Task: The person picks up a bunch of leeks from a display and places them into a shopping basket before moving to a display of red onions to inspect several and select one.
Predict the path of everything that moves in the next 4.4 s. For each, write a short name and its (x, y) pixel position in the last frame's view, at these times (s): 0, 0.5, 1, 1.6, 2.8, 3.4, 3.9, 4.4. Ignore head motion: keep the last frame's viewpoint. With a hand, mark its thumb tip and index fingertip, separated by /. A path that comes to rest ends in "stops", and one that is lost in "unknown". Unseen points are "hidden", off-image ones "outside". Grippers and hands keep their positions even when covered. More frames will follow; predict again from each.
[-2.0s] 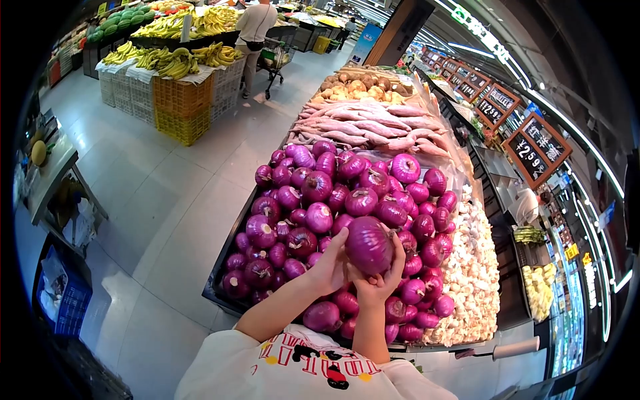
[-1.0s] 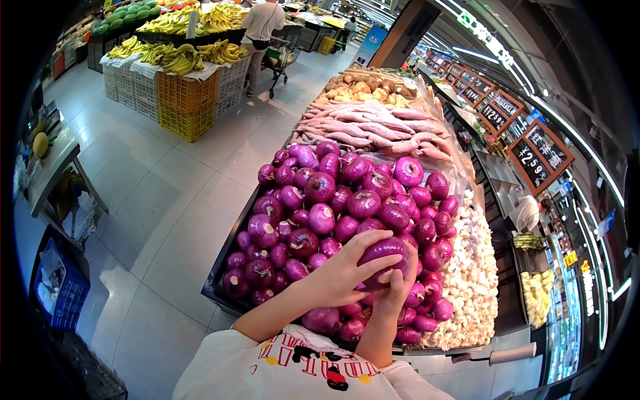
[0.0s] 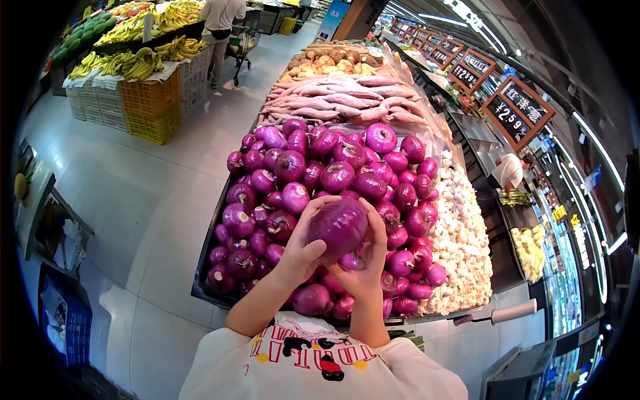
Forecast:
dark red onion: (338, 229) (353, 236) (347, 246) (354, 243) (344, 244) (339, 239) (311, 221) (311, 221)
left hand: (325, 245)/(335, 198) (346, 271)/(346, 207) (331, 277)/(341, 206) (362, 292)/(367, 234) (347, 278)/(350, 211) (257, 234)/(256, 239) (243, 238)/(245, 231) (269, 244)/(271, 228)
right hand: (323, 256)/(368, 213) (335, 269)/(375, 211) (347, 280)/(360, 216) (376, 264)/(360, 220) (359, 273)/(351, 211) (330, 252)/(348, 224) (303, 232)/(325, 209) (304, 236)/(332, 210)

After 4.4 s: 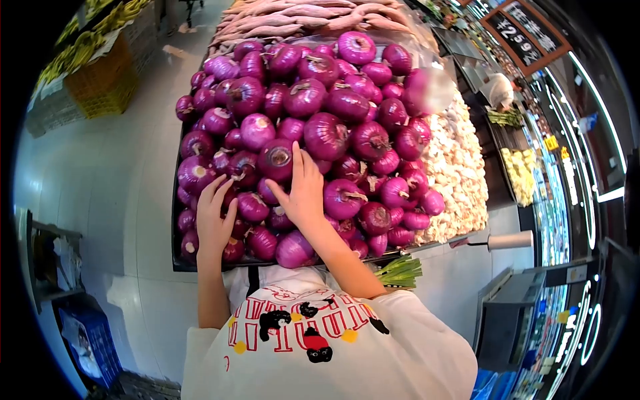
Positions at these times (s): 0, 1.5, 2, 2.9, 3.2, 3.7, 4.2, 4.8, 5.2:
bright purple onion with dry stem: (395, 191) (395, 191) (403, 186) (343, 190) (345, 197) (341, 199) (341, 197) (301, 151) (309, 155)
left hand: (232, 200)/(229, 181) (239, 202)/(232, 189) (240, 201)/(233, 180) (321, 235)/(332, 161) (321, 243)/(340, 171) (320, 245)/(342, 169) (320, 238)/(339, 166) (248, 152)/(295, 132) (259, 152)/(310, 138)
right hand: (272, 181)/(301, 143) (383, 199)/(407, 178) (390, 191)/(419, 175) (396, 190)/(343, 150) (396, 198)/(344, 157) (395, 190)/(344, 166) (395, 183)/(342, 163) (325, 209)/(331, 173) (338, 184)/(361, 140)

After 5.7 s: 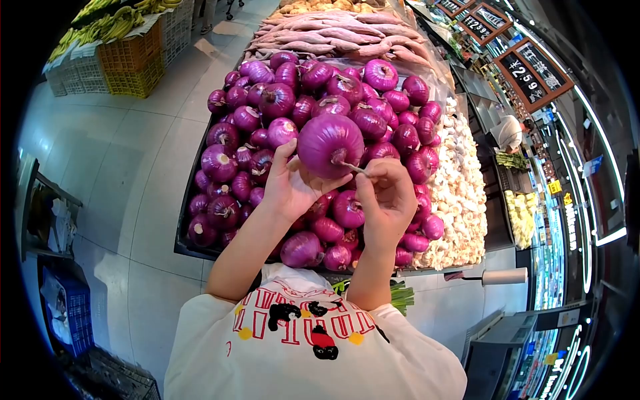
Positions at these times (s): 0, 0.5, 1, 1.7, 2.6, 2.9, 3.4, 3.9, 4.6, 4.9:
bright purple onion with dry stem: (330, 146) (330, 147) (331, 149) (335, 151) (336, 155) (333, 153) (334, 157) (336, 162) (361, 185) (377, 195)
left hand: (289, 138)/(327, 138) (290, 142)/(327, 138) (290, 139)/(334, 138) (289, 146)/(326, 144) (293, 148)/(334, 147) (287, 148)/(326, 142) (297, 165)/(313, 141) (311, 189)/(311, 136) (353, 221)/(357, 164) (349, 230)/(363, 179)
right hand: (359, 176)/(370, 170) (331, 200)/(339, 194) (335, 201)/(342, 193) (342, 189)/(354, 182) (345, 187)/(358, 175) (348, 196)/(358, 179) (352, 192)/(365, 182) (358, 195)/(362, 187) (339, 225)/(392, 160) (407, 225)/(381, 164)

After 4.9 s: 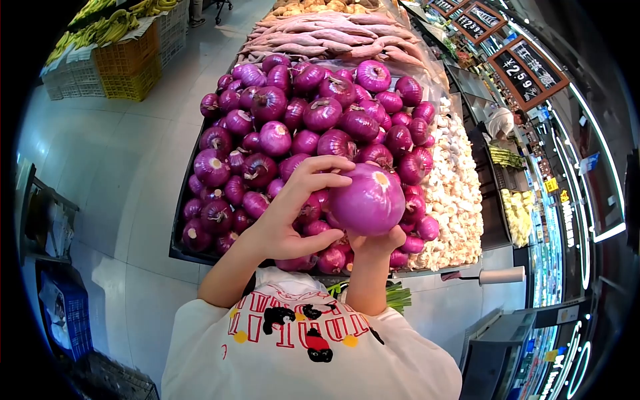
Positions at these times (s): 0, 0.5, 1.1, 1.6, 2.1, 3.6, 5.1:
bright purple onion with dry stem: (366, 199) (358, 197) (351, 189) (344, 188) (349, 188) (326, 181) (394, 212)
red onion with pale root: hidden hidden hidden hidden hidden (274, 242) (257, 237)
left hand: (338, 235)/(350, 183) (337, 226)/(349, 184) (314, 205)/(332, 167) (319, 215)/(336, 165) (328, 214)/(332, 158) (314, 194)/(313, 155) (268, 244)/(266, 223)
right hand: (397, 229)/(372, 167) (407, 193)/(352, 169) (394, 203)/(356, 177) (373, 204)/(355, 170) (326, 218)/(383, 165) (311, 210)/(345, 172) (387, 213)/(408, 205)

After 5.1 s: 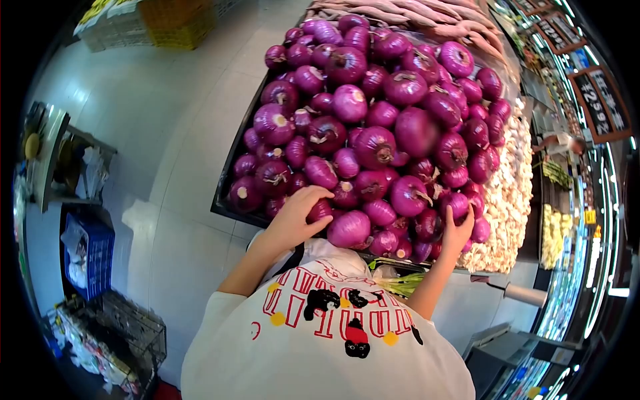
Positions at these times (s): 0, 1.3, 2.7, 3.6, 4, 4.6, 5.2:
red onion with pale root: (318, 210) (315, 169) (417, 194) (414, 198) (409, 195) (414, 196) (412, 186)
left hand: (328, 219)/(331, 197) (322, 185)/(313, 143) (385, 212)/(395, 177) (392, 228)/(385, 182) (388, 223)/(382, 180) (392, 224)/(387, 182) (385, 215)/(390, 169)
right hand: (450, 207)/(470, 203) (447, 197)/(467, 184) (390, 224)/(433, 168) (438, 228)/(442, 166) (429, 224)/(414, 166) (437, 225)/(418, 166) (425, 216)/(420, 155)

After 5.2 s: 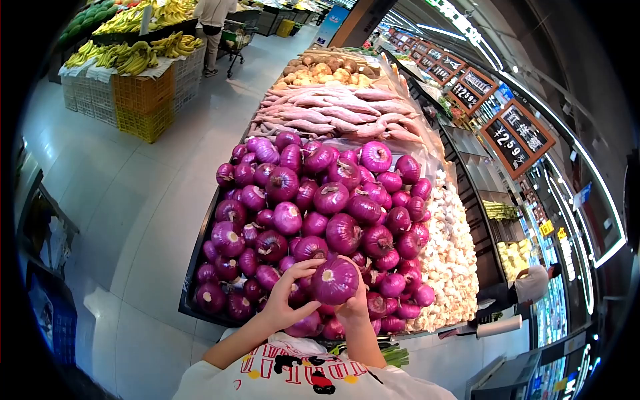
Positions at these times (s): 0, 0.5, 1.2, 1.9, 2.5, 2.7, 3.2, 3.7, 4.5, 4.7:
red onion with pale root: (334, 281) (330, 273) (322, 272) (317, 268) (326, 264) (308, 272) (279, 275) (277, 288) (282, 297) (282, 297)
left hand: (320, 304)/(316, 272) (318, 301)/(315, 262) (304, 300)/(306, 258) (306, 295)/(301, 253) (311, 283)/(324, 265) (309, 291)/(317, 264) (290, 289)/(276, 256) (286, 303)/(280, 269) (282, 313)/(290, 291) (276, 306)/(282, 290)
right hand: (348, 300)/(342, 256) (343, 291)/(339, 250) (329, 295)/(333, 249) (320, 289)/(333, 243) (327, 281)/(338, 244) (302, 292)/(317, 251) (275, 291)/(289, 259) (292, 285)/(297, 266) (291, 287)/(291, 271) (282, 297)/(282, 278)

